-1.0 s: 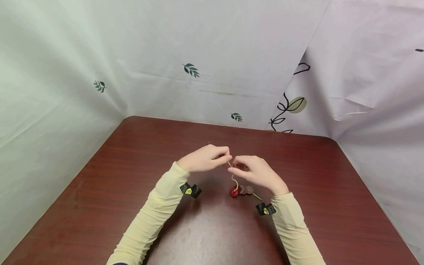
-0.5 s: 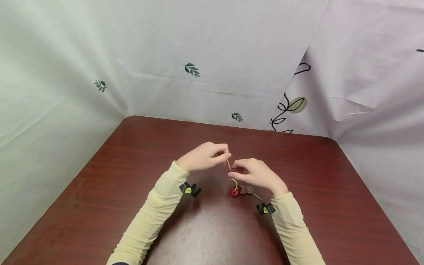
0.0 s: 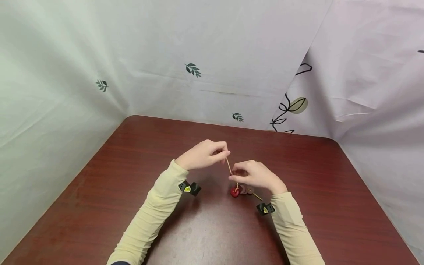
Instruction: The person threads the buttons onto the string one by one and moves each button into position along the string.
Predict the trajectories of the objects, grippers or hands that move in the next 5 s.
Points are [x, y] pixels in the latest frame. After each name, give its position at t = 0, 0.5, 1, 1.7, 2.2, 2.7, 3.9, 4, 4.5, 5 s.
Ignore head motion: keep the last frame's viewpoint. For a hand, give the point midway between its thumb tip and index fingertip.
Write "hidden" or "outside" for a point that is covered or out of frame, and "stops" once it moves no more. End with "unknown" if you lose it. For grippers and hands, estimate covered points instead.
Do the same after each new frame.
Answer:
dark red button: [233, 174] [234, 175] [235, 177] [235, 179] [229, 181] [229, 187] [229, 187] [229, 187] [229, 187] [234, 186]
left hand: [223, 158] [220, 155] [219, 154] [217, 152] [217, 153] [216, 154] [199, 158] [198, 158] [193, 159] [186, 162]
right hand: [229, 180] [231, 182] [232, 184] [232, 185] [232, 186] [233, 187] [257, 198] [259, 197] [259, 191] [262, 178]

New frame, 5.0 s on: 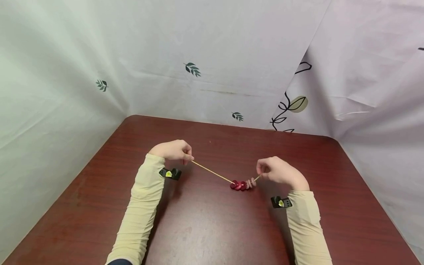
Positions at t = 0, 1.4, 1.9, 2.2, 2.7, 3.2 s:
yellow string with red and pink buttons: [240, 185] [239, 176] [231, 174] stops
dark red button: [234, 185] [236, 177] [224, 175] [222, 173] stops
left hand: [186, 162] [201, 168] [196, 163] [196, 160] [191, 165] [190, 171]
right hand: [261, 177] [254, 144] [265, 148] [269, 158] [271, 172] [271, 176]

